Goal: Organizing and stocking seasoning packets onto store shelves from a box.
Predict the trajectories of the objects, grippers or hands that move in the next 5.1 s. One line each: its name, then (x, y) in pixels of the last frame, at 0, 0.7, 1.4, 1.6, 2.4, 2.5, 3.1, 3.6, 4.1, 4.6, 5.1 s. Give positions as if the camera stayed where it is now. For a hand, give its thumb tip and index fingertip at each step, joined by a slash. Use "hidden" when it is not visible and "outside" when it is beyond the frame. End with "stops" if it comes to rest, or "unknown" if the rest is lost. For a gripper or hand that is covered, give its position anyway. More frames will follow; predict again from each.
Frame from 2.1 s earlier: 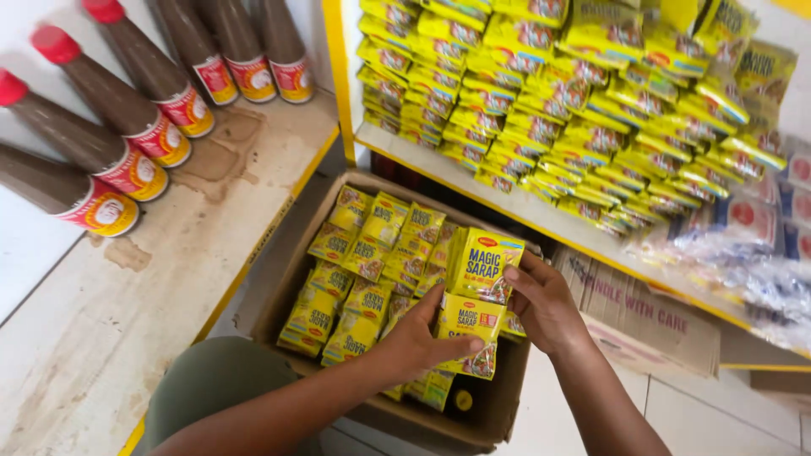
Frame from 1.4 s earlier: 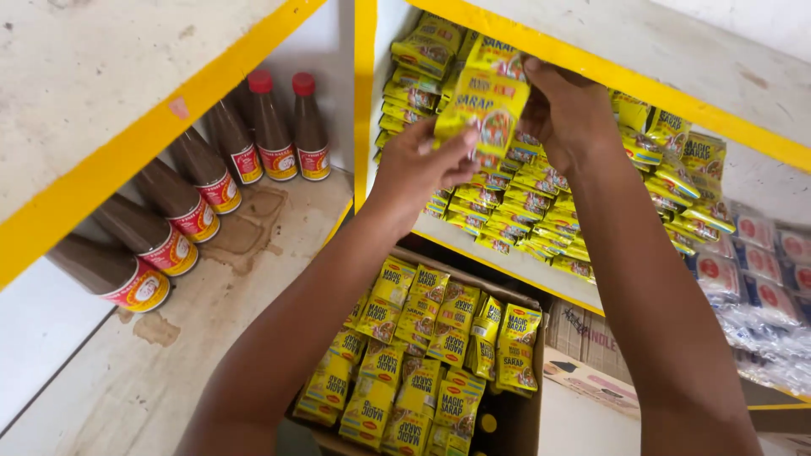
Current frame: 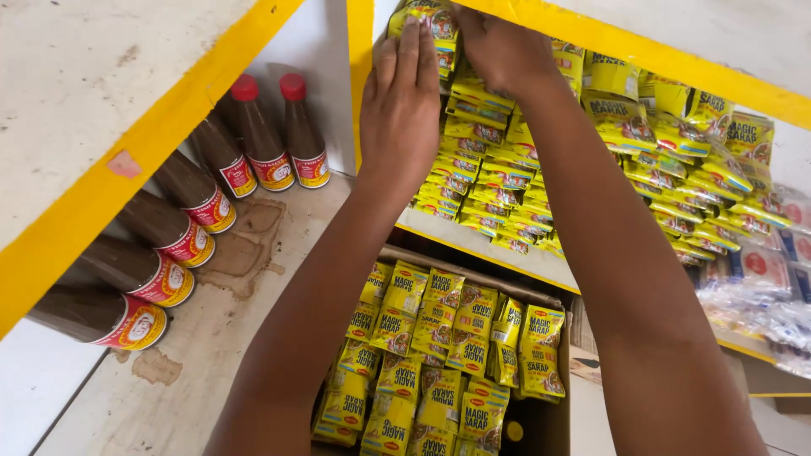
yellow Magic Sarap packet bundle: (482, 415) (482, 415) (482, 415) (482, 415) (491, 416) (497, 419) (514, 377) (514, 366) (537, 353) (524, 431) (500, 344)
left hand: (424, 84)/(420, 27) (457, 334)/(453, 301) (469, 416)/(477, 384) (477, 422)/(468, 418) outside/(480, 434) outside/(484, 429) outside/(498, 384) (514, 451)/(474, 360) (494, 374)/(476, 327) (482, 371)/(480, 326) (480, 355)/(449, 288)
right hand: (459, 8)/(467, 19) (501, 322)/(484, 305) (499, 415)/(493, 401) (485, 418)/(481, 410) (481, 417)/(479, 412) (483, 417)/(479, 413) (521, 378)/(502, 369) (511, 382)/(477, 367) (570, 362)/(538, 329) (509, 402)/(490, 333) (505, 299)/(497, 273)

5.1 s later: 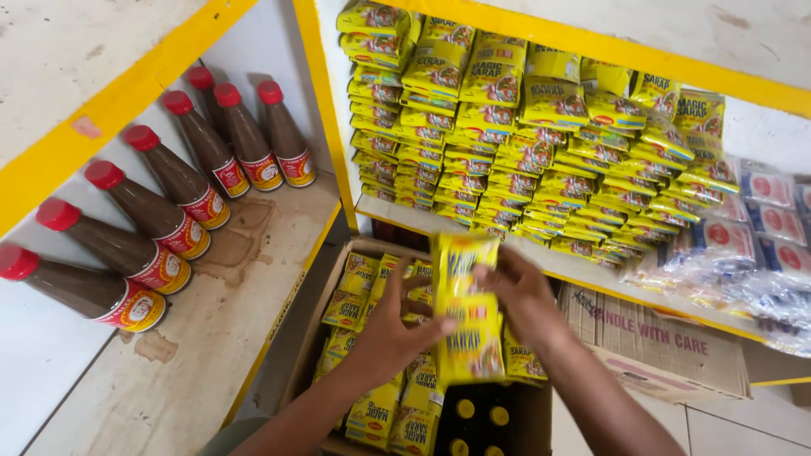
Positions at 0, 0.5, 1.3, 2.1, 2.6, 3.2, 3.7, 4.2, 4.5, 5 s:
yellow Magic Sarap packet bundle: (468, 308) (467, 85) (456, 46) (452, 44) (454, 51) hidden hidden hidden hidden hidden
yellow Magic Sarap packet bundle: (419, 405) (419, 405) (419, 405) (419, 405) (419, 405) (419, 405) (429, 381) (448, 379) (471, 379) (479, 348)
left hand: (448, 318)/(423, 262) (454, 152)/(456, 140) (445, 63)/(436, 65) (462, 93)/(450, 29) (461, 98)/(445, 33) (458, 202)/(455, 174) (422, 370)/(418, 375) (433, 363)/(433, 348) (438, 384)/(464, 335) (469, 383)/(466, 362)
right hand: (476, 269)/(472, 249) (502, 47)/(498, 45) (495, 8)/(500, 4) (469, 22)/(471, 21) unknown

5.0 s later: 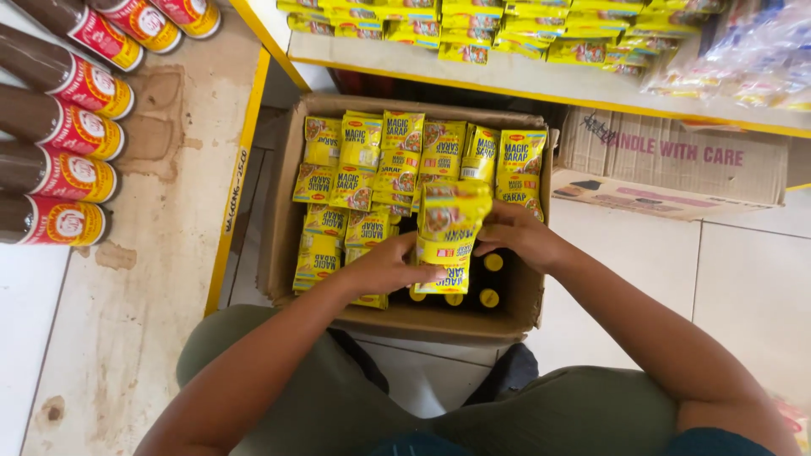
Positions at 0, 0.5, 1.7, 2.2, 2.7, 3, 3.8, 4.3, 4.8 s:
yellow Magic Sarap packet bundle: (449, 238) (448, 209) outside outside outside outside hidden hidden hidden
yellow Magic Sarap packet bundle: (366, 243) (366, 243) (366, 243) (366, 243) (366, 243) (366, 243) (366, 243) (381, 249) (396, 250)
left hand: (441, 276)/(441, 248) (438, 262)/(438, 230) outside outside outside outside (398, 72)/(367, 2) (371, 226)/(364, 225) (371, 232)/(371, 228)
right hand: (480, 231)/(463, 215) (475, 193)/(462, 178) outside outside outside outside outside (425, 239)/(417, 234) (410, 245)/(409, 253)

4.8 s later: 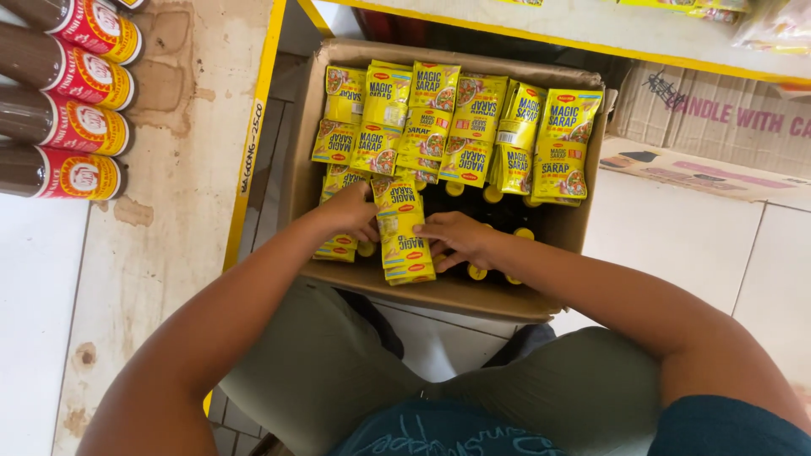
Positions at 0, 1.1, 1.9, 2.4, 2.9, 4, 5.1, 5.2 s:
yellow Magic Sarap packet bundle: (403, 231) (425, 164) (450, 174) (510, 202) (742, 142) hidden hidden hidden
left hand: (377, 209)/(378, 203) (395, 175)/(424, 170) (329, 157)/(379, 118) (440, 230)/(466, 185) (660, 13)/outside unknown
right hand: (416, 229)/(416, 235) (451, 184)/(456, 172) (486, 202)/(499, 137) (538, 171)/(620, 61) outside unknown

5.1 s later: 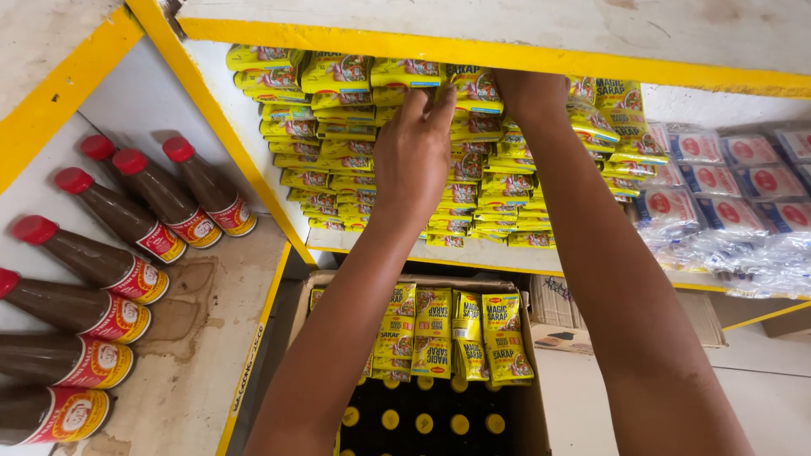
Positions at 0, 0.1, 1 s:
left hand: (439, 120)/(450, 83) (437, 124)/(448, 87) (366, 347)/(366, 338)
right hand: (495, 61)/(506, 49) (494, 58)/(506, 45) (441, 305)/(427, 305)

